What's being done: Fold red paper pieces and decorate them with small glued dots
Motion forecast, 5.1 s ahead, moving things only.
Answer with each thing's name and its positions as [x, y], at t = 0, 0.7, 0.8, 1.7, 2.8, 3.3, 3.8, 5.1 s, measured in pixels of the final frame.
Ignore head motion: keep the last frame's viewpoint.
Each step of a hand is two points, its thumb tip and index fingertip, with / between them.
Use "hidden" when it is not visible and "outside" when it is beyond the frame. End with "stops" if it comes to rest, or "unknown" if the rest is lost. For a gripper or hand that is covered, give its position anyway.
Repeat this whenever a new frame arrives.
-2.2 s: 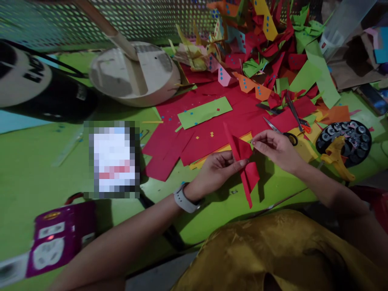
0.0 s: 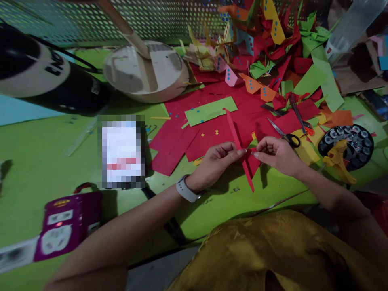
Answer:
folded red paper piece: [245, 154] [243, 149] [243, 149] [242, 149] [240, 146] stops
left hand: [249, 153]/[240, 157] [245, 152]/[239, 146] [245, 152]/[238, 145] [245, 152]/[237, 146] [246, 151]/[233, 141] [243, 149]/[233, 140] [246, 153]/[237, 144] [245, 151]/[235, 143]
right hand: [249, 157]/[257, 153] [251, 153]/[253, 149] [252, 152]/[252, 151] [254, 152]/[246, 151] [255, 156]/[242, 154] [256, 157]/[241, 154] [253, 152]/[245, 151] [252, 153]/[245, 152]

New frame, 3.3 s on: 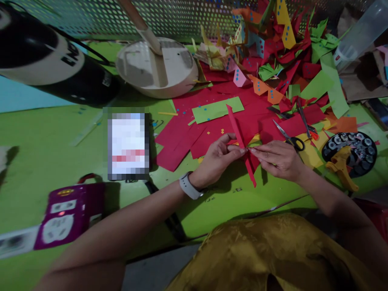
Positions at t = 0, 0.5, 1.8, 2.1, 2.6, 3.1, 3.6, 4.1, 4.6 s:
left hand: [249, 150]/[238, 140] [252, 153]/[242, 144] [251, 152]/[241, 143] [251, 152]/[242, 144] [251, 152]/[244, 144] [251, 152]/[241, 144] [255, 155]/[241, 142] [255, 155]/[241, 143] [256, 158]/[243, 145]
right hand: [261, 158]/[246, 154] [258, 153]/[250, 152] [257, 154]/[250, 152] [258, 156]/[249, 154] [260, 159]/[248, 157] [260, 159]/[250, 154] [255, 156]/[262, 161] [253, 156]/[261, 161] [251, 160]/[261, 164]

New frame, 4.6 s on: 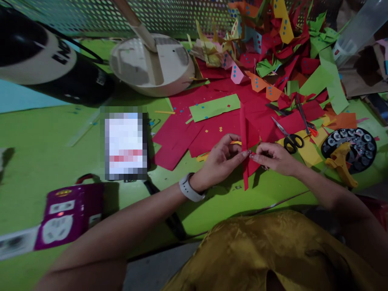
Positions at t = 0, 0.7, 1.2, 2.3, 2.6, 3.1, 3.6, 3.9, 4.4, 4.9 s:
folded red paper piece: [248, 148] [246, 150] [246, 148] [249, 148] [252, 154] [266, 152] [260, 157] [257, 157] [256, 153] [259, 157]
left hand: [254, 156]/[242, 142] [251, 149]/[244, 144] [255, 157]/[252, 158] [259, 164]/[247, 162] [260, 167]/[250, 165] [276, 163]/[267, 161] [274, 164]/[263, 165] [267, 162]/[260, 164] [262, 168]/[256, 165] [258, 176]/[253, 173]
right hand: [250, 158]/[260, 162] [252, 156]/[258, 157] [253, 155]/[256, 159] [254, 159]/[255, 162] [259, 150]/[266, 150] [264, 152]/[273, 157] [263, 157]/[274, 162] [260, 159]/[267, 162] [262, 156]/[268, 157] [262, 161]/[265, 157]

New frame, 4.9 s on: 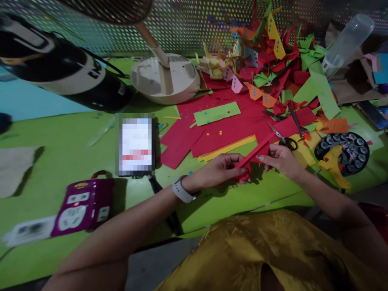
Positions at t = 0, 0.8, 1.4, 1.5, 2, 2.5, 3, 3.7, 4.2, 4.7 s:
folded red paper piece: [253, 157] [248, 146] [243, 148] [240, 147] [242, 151] [237, 146] [237, 148] [237, 153] [234, 149] [235, 148]
left hand: [252, 175]/[248, 172] [220, 130]/[230, 132] [248, 153]/[245, 154] [246, 152]/[242, 154] [247, 157]/[246, 160] [247, 156]/[245, 160] [241, 151]/[242, 154] [246, 156]/[244, 163] [247, 157]/[249, 160] [247, 161]/[250, 162]
right hand: [255, 161]/[260, 158] [256, 158]/[259, 154] [249, 167]/[256, 160] [253, 164]/[256, 159] [252, 177]/[245, 176] [250, 171]/[248, 171] [250, 165]/[255, 165] [254, 172]/[249, 172] [251, 165]/[255, 169] [249, 160]/[258, 167]

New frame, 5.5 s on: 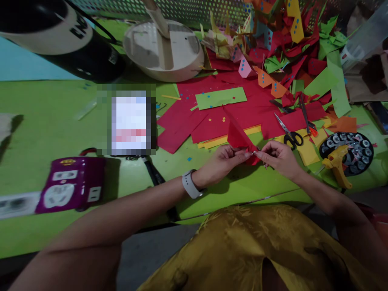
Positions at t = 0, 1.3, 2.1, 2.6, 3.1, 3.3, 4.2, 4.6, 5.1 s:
folded red paper piece: [241, 140] [238, 140] [238, 140] [237, 141] [237, 141] [237, 141] [231, 140] stops
left hand: [255, 155]/[257, 156] [255, 154]/[255, 158] [254, 157]/[252, 158] [254, 155]/[254, 154] [255, 155]/[254, 155] [255, 155]/[254, 154] [252, 150]/[250, 148] stops
right hand: [252, 155]/[262, 157] [253, 155]/[261, 158] [252, 155]/[261, 158] [254, 155]/[260, 159] [254, 156]/[260, 159] [254, 156]/[260, 159] [252, 157]/[259, 162] stops

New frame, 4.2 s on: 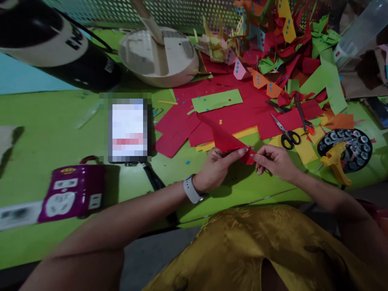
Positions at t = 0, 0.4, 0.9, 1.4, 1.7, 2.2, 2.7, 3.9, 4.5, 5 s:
folded red paper piece: [227, 141] [225, 140] [228, 139] [238, 146] [252, 138] [255, 144] [260, 149] [243, 136] [250, 152] [250, 149]
left hand: [249, 151]/[247, 149] [248, 148]/[246, 147] [248, 149]/[246, 149] [253, 155]/[250, 155] [253, 155]/[251, 154] [259, 164]/[253, 168] [256, 175]/[248, 178] [243, 139]/[238, 145] [249, 155]/[244, 159] [252, 156]/[246, 160]
right hand: [249, 157]/[256, 162] [247, 161]/[253, 166] [250, 160]/[255, 165] [249, 165]/[257, 167] [254, 152]/[258, 157] [252, 156]/[261, 159] [265, 141]/[270, 147] [252, 161]/[253, 166] [255, 165]/[248, 169] [252, 168]/[249, 169]

